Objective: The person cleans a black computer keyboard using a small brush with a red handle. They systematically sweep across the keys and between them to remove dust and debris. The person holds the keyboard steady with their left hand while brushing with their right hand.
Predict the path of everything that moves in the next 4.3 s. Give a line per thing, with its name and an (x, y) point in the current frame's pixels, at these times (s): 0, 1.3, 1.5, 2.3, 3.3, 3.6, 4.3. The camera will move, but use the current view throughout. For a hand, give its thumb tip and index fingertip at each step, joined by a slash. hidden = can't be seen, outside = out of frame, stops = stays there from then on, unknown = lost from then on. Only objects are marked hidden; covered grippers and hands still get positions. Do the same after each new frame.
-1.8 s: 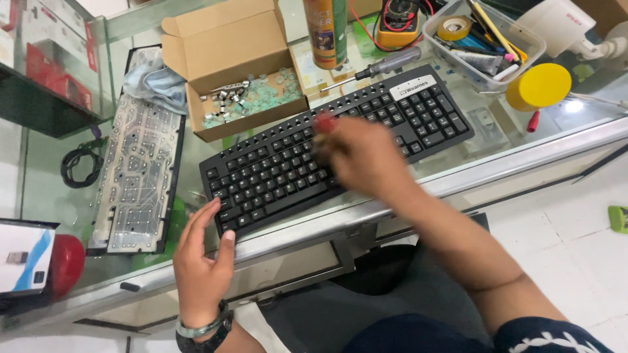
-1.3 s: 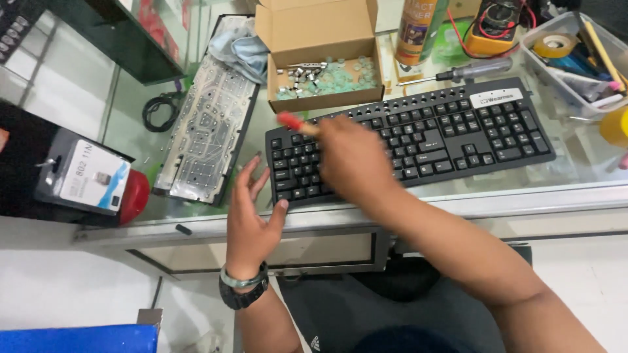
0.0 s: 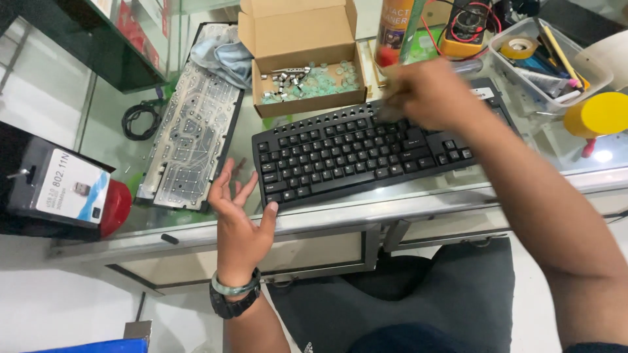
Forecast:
small wooden brush with red-tipped handle: (390, 86) (239, 169) (244, 140) (284, 116) (342, 114) (335, 135) (317, 138)
left hand: (275, 202)/(233, 173) (277, 210)/(218, 169) (278, 209)/(216, 168) (275, 206)/(266, 171) (280, 202)/(283, 185) stops
right hand: (406, 101)/(388, 99) (258, 176)/(260, 175) (260, 169)/(263, 166) (287, 142)/(295, 142) (349, 140)/(348, 143) (347, 154)/(343, 156) (324, 161)/(337, 156)

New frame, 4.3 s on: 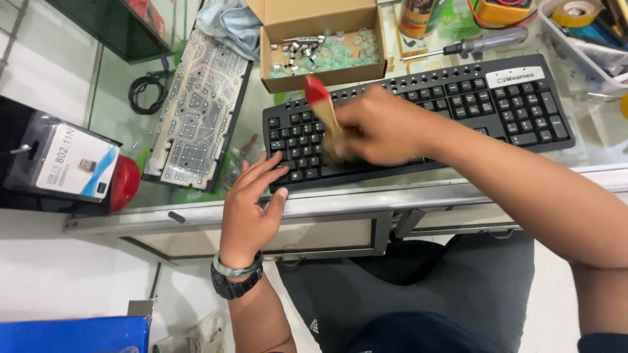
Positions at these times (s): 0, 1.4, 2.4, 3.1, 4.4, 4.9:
small wooden brush with red-tipped handle: (329, 120) (439, 74) (518, 121) (582, 97) (567, 75) (494, 81)
left hand: (283, 186)/(291, 167) (287, 187)/(292, 169) (293, 190)/(295, 172) (289, 194)/(293, 176) (310, 199)/(295, 176) (307, 196)/(294, 174)
right hand: (336, 146)/(350, 141) (431, 95)/(428, 93) (509, 134)/(494, 138) (562, 121)/(557, 119) (529, 106)/(535, 97) (475, 107)/(488, 107)

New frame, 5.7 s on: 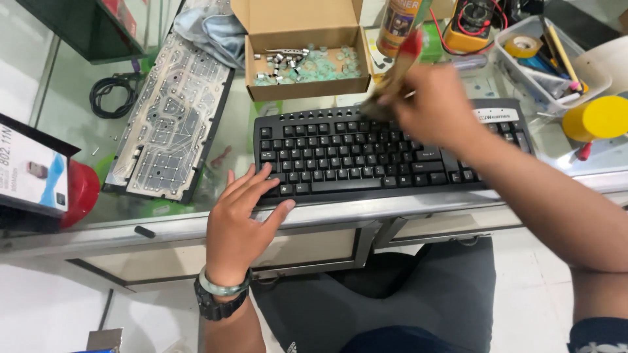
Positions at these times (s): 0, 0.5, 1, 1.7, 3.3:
small wooden brush with red-tipped handle: (394, 78) (354, 93) (297, 92) (289, 136) (569, 29)
left hand: (295, 200)/(278, 180) (294, 200)/(280, 179) (291, 200)/(280, 179) (289, 199)/(256, 164) (381, 234)/(365, 175)
right hand: (380, 108)/(385, 105) (342, 123)/(351, 112) (295, 123)/(302, 113) (293, 155)/(288, 153) (580, 7)/(601, 16)

